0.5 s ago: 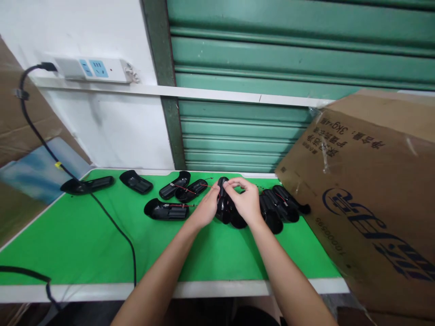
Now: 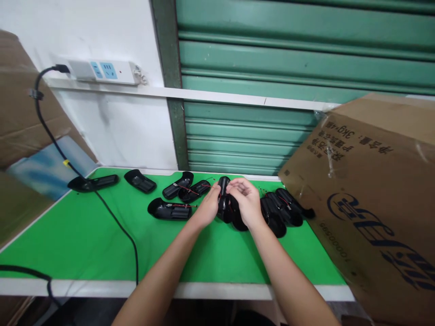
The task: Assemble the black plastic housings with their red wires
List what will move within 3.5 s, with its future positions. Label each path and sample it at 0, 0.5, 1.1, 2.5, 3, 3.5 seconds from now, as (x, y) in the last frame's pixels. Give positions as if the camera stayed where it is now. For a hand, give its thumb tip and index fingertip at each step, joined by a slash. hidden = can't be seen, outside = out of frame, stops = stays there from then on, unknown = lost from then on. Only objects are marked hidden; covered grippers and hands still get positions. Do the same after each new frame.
black plastic housing with red wires: (224, 199) (219, 193) (218, 196) (215, 196) (218, 191) (224, 193)
left hand: (219, 182)/(227, 179) (212, 180)/(220, 177) (214, 182)/(221, 178) (213, 187)/(219, 181) (215, 191)/(223, 187) (221, 192)/(226, 183)
right hand: (226, 185)/(230, 184) (225, 189)/(220, 188) (222, 194)/(219, 178) (220, 196)/(214, 192) (222, 193)/(218, 193) (229, 191)/(228, 168)

